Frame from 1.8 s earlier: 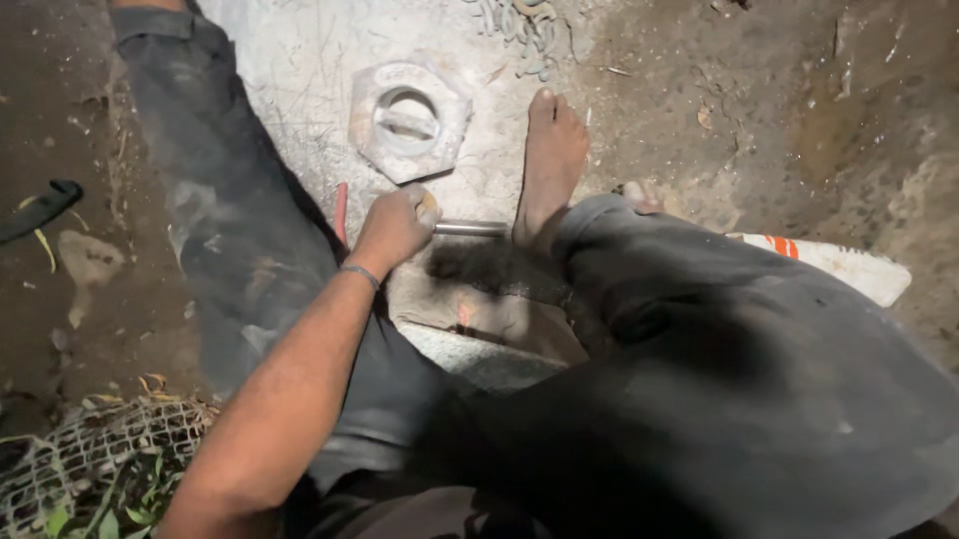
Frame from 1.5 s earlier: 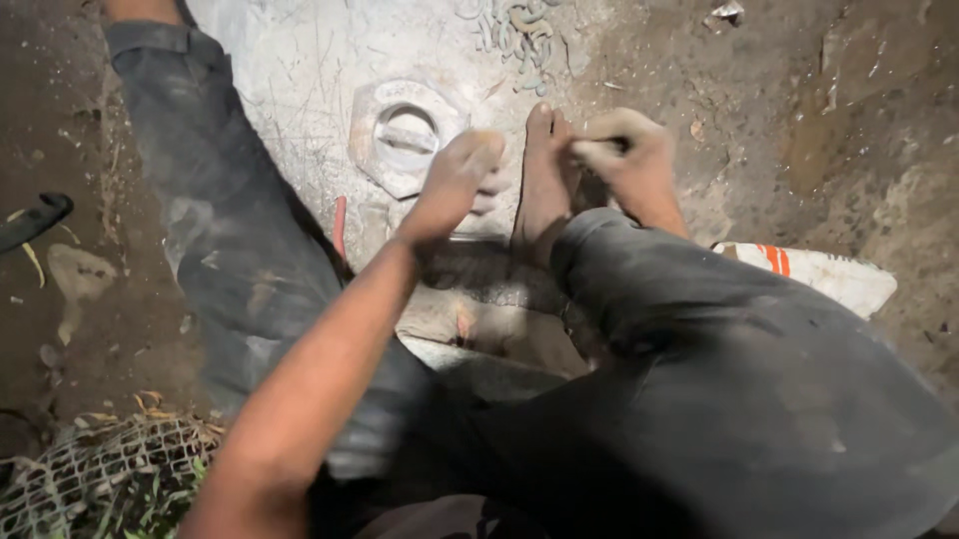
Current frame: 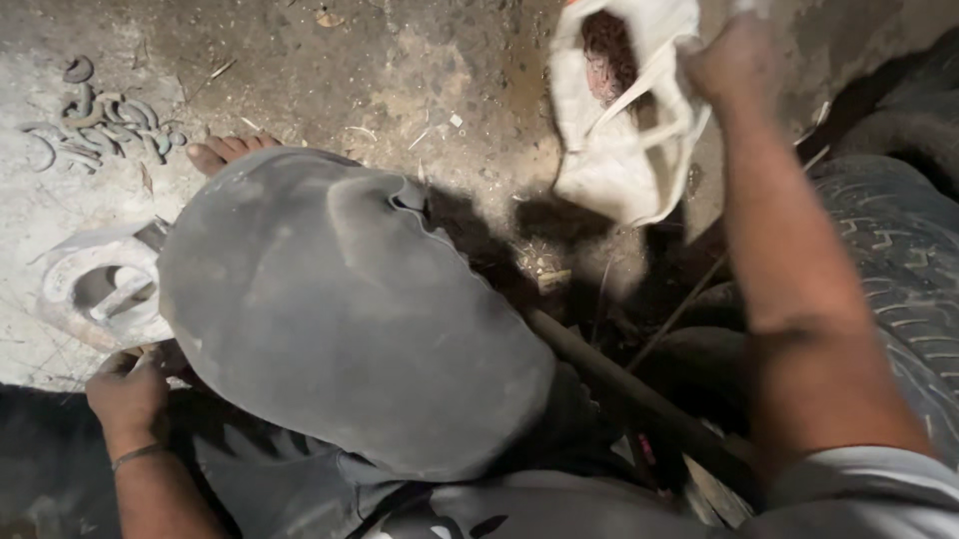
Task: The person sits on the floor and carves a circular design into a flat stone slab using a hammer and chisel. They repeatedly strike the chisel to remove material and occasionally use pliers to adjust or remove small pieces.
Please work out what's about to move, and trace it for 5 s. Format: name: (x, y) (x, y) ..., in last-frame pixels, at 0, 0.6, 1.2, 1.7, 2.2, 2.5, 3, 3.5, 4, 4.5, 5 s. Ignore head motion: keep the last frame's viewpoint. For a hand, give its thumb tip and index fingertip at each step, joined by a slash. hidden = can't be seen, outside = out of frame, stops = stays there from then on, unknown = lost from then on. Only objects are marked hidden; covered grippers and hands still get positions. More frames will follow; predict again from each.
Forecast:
steel-handled hammer: (293, 289) (293, 289) (293, 289) (293, 289) (293, 289) (278, 291) (274, 290) (184, 267) (211, 281) (240, 252) (263, 238)
white woven sack with orange stripe: (623, 108) (383, 205) stops
short insulated copper cable piece: hidden hidden (166, 103) outside outside (134, 285) (135, 265) (139, 263) (141, 267) (169, 253) (196, 239)
left hand: (158, 347)/(153, 345) (139, 319)/(134, 325) (159, 304)/(159, 308) (134, 447)/(127, 434) (20, 427)/(2, 421) (131, 309)/(128, 298) (131, 283)/(119, 276) (130, 285)/(127, 268) (148, 283)/(138, 278) (189, 262)/(137, 228) (201, 248)/(194, 247)
right hand: (677, 52)/(724, 44) (294, 103)/(291, 75) (164, 110)/(150, 98) outside (17, 419)/outside (314, 269)/(281, 261) (289, 298)/(290, 277) (187, 279)/(221, 277) (214, 290)/(244, 291) (234, 266)/(265, 267) (249, 254)/(272, 251)

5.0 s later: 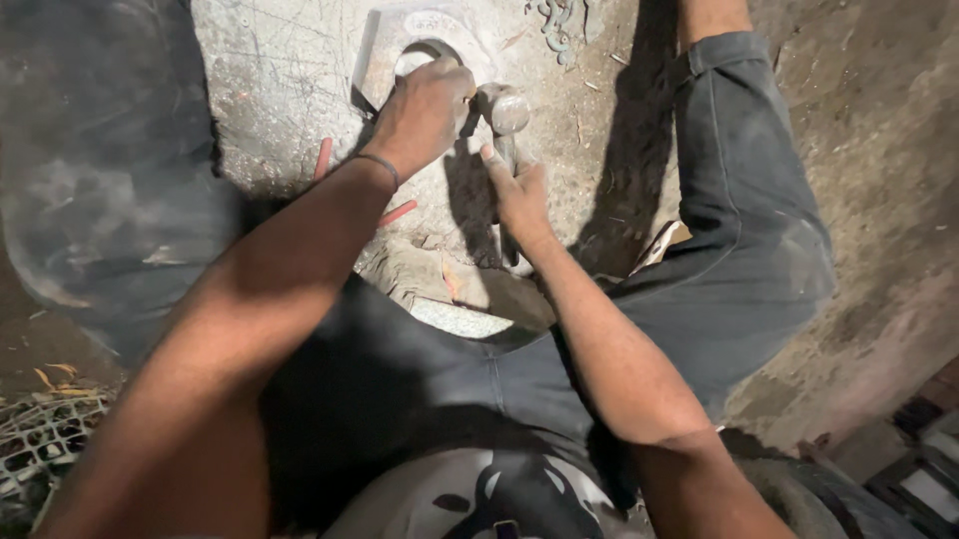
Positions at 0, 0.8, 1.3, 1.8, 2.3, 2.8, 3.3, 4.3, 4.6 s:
steel-handled hammer: (506, 154) (594, 153) (553, 146) (518, 149) (521, 168) (480, 240) (492, 228) (527, 145) (517, 192)
left hand: (462, 103)/(463, 97) (447, 98)/(456, 98) (455, 99)/(458, 94) (456, 101)/(462, 92) (451, 101)/(456, 95) (469, 92)/(473, 100) (458, 104)/(458, 100) (453, 95)/(454, 91) (463, 86)/(473, 78)
right hand: (483, 150)/(482, 163) (555, 159)/(542, 170) (537, 138)/(537, 157) (509, 147)/(510, 154) (503, 170)/(504, 182) (484, 192)/(502, 189) (485, 242)/(498, 231) (509, 140)/(510, 135) (507, 186)/(522, 179)

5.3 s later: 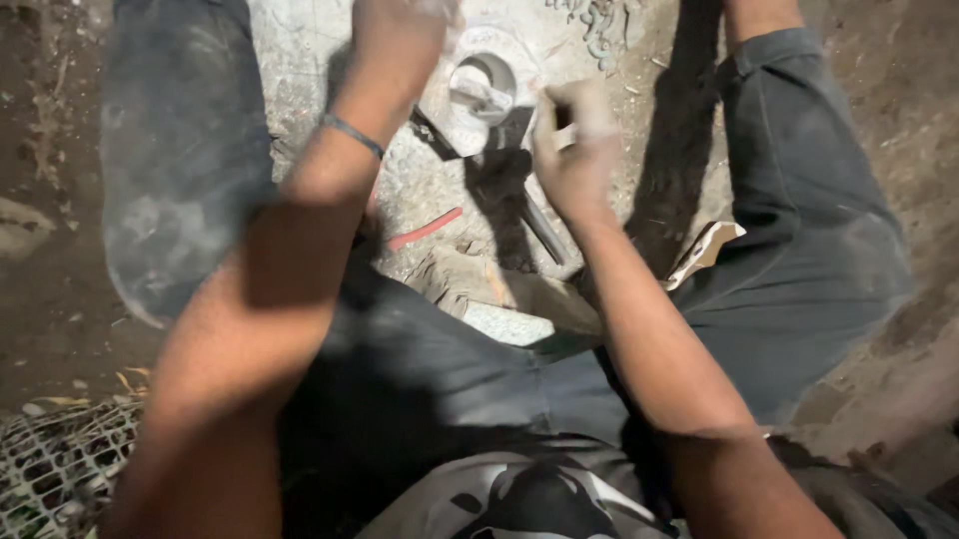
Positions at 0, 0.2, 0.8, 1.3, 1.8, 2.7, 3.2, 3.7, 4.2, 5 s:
steel-handled hammer: (532, 217) (532, 217) (532, 217) (532, 217) (532, 217) (532, 217) (532, 217) (532, 217) (532, 217) (520, 176)
short insulated copper cable piece: (510, 104) (512, 108) (554, 91) (603, 70) (663, 83) hidden hidden hidden hidden hidden
short insulated copper cable piece: hidden hidden hidden hidden hidden hidden hidden hidden (535, 6) (495, 77)
left hand: (449, 0)/(452, 6) outside (463, 15)/(462, 17) (473, 40)/(467, 35) (461, 55)/(455, 50) (375, 52)/(376, 53) (402, 55)/(398, 45) (481, 88)/(472, 82) (515, 27)/outside (483, 99)/(482, 88)
right hand: (534, 108)/(541, 107) (509, 130)/(517, 121) (515, 116)/(522, 113) (619, 84)/(606, 71) (699, 86)/(691, 68) (692, 288)/(692, 291) (884, 279)/(889, 268) (574, 72)/(578, 50) (530, 22)/(535, 29) (508, 185)/(517, 182)

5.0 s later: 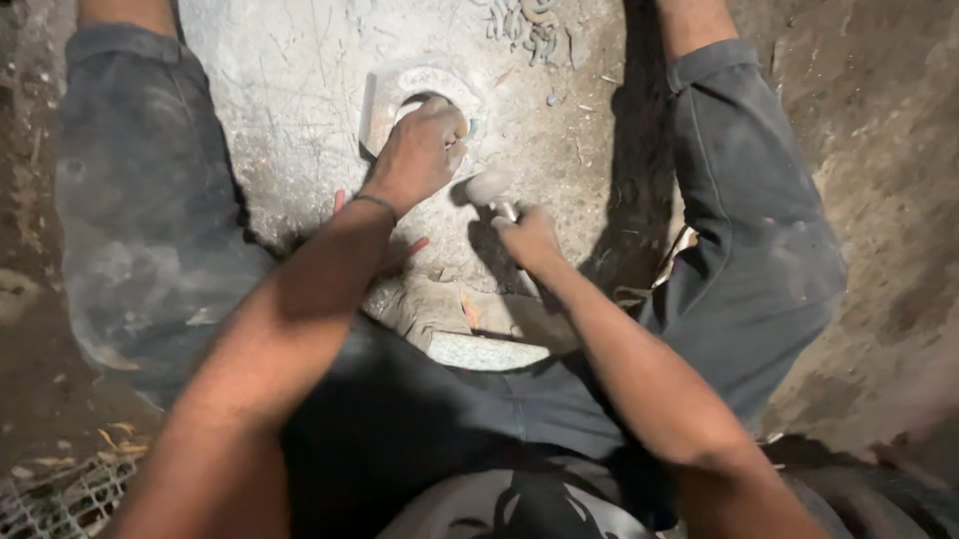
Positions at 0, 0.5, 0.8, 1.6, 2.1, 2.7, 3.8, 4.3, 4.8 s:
steel-handled hammer: (505, 214) (518, 167) (529, 174) (538, 176) (559, 181) (531, 160) (496, 219) (513, 240) (500, 221)
short insulated copper cable piece: (470, 127) (467, 135) (466, 138) (473, 131) (472, 131) hidden (482, 123) (503, 130) (480, 135)
left hand: (461, 149)/(459, 138) (461, 144)/(460, 135) (460, 147)/(458, 140) (463, 141)/(461, 122) (446, 137)/(455, 137) (446, 132)/(454, 128) (468, 130)/(469, 126) (491, 131)/(493, 143) (473, 134)/(477, 128)
right hand: (495, 220)/(504, 216) (498, 165)/(507, 178) (502, 187)/(510, 183) (516, 180)/(522, 202) (526, 176)/(548, 192) (507, 172)/(522, 191) (503, 215)/(515, 205) (514, 142)/(521, 134) (488, 219)/(512, 204)

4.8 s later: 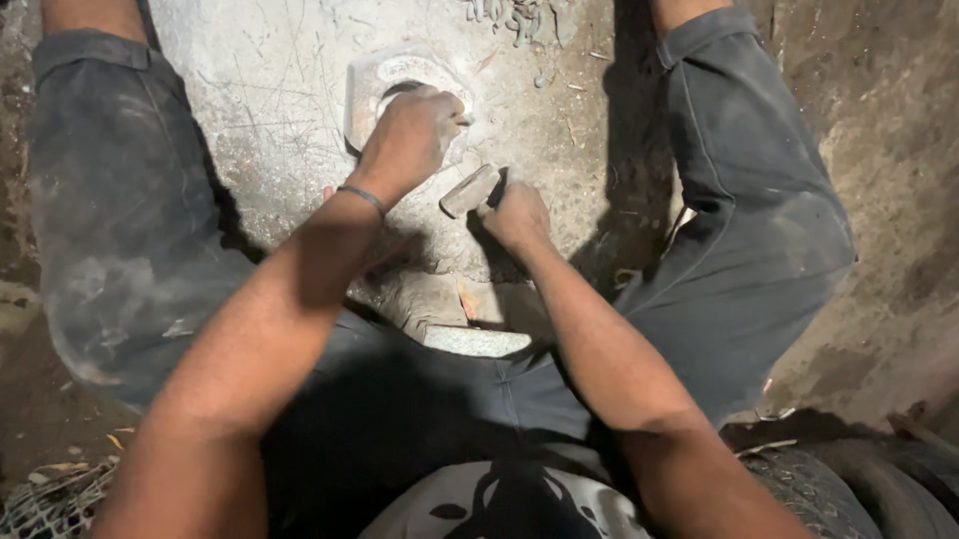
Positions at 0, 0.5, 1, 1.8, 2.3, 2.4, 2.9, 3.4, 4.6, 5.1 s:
steel-handled hammer: (491, 210) (489, 204) (480, 167) (529, 170) (502, 162) (502, 159) (495, 154) (512, 186) (482, 250) (482, 250)
short insulated copper cable piece: (463, 121) (458, 122) (448, 111) (459, 118) (461, 112) (460, 112) (456, 109) (454, 103) hidden hidden
left hand: (456, 121)/(459, 114) (441, 119)/(444, 116) (437, 121)/(443, 118) (432, 121)/(447, 114) (445, 120)/(444, 123) (445, 118)/(445, 122) (443, 118)/(446, 117) (445, 110)/(437, 115) outside (410, 18)/(407, 10)
right hand: (479, 208)/(503, 191) (484, 207)/(503, 203) (476, 151)/(477, 136) (504, 161)/(510, 151) (489, 148)/(500, 148) (481, 151)/(490, 163) (478, 152)/(489, 154) (494, 184)/(505, 177) (453, 146)/(465, 143) (463, 149)/(470, 152)

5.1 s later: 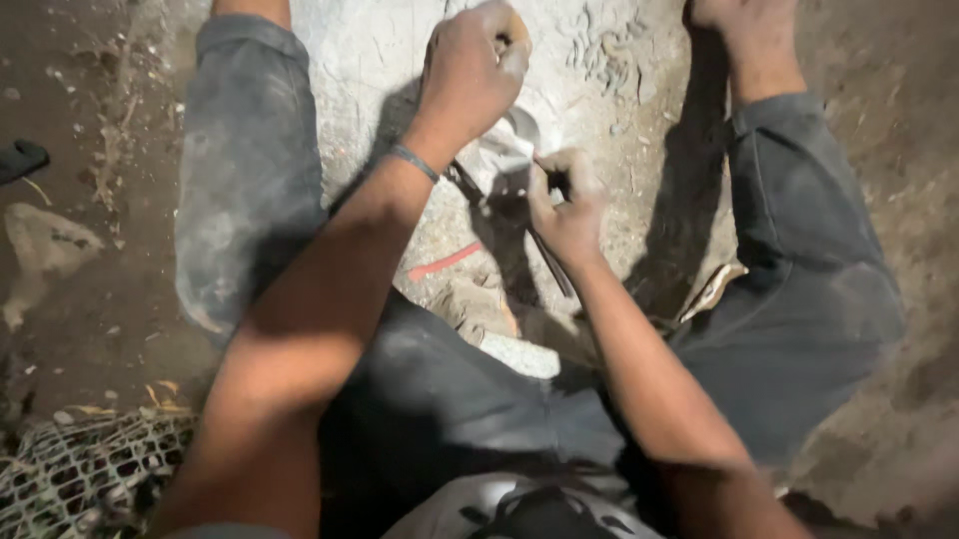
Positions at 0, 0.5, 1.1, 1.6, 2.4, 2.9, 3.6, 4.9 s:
red-handled pliers: (423, 268) (423, 268) (423, 268) (423, 268) (423, 268) (424, 267) (555, 243) (588, 155)
short insulated copper cable piece: hidden (579, 97) hidden hidden (540, 104) (543, 76) (525, 31) (549, 26)
left hand: (516, 43)/(515, 36) (562, 115)/(569, 108) (510, 26)/(503, 16) (514, 60)/(507, 56) (535, 101)/(517, 114) (544, 54)/(545, 82) (526, 38)/(545, 32) (547, 33)/(560, 13)
right hand: (529, 165)/(534, 169) (594, 135)/(589, 134) (542, 156)/(552, 154) (518, 170)/(525, 168) (540, 143)/(550, 151) (448, 264)/(437, 243) (539, 267)/(543, 251) (567, 214)/(566, 196)

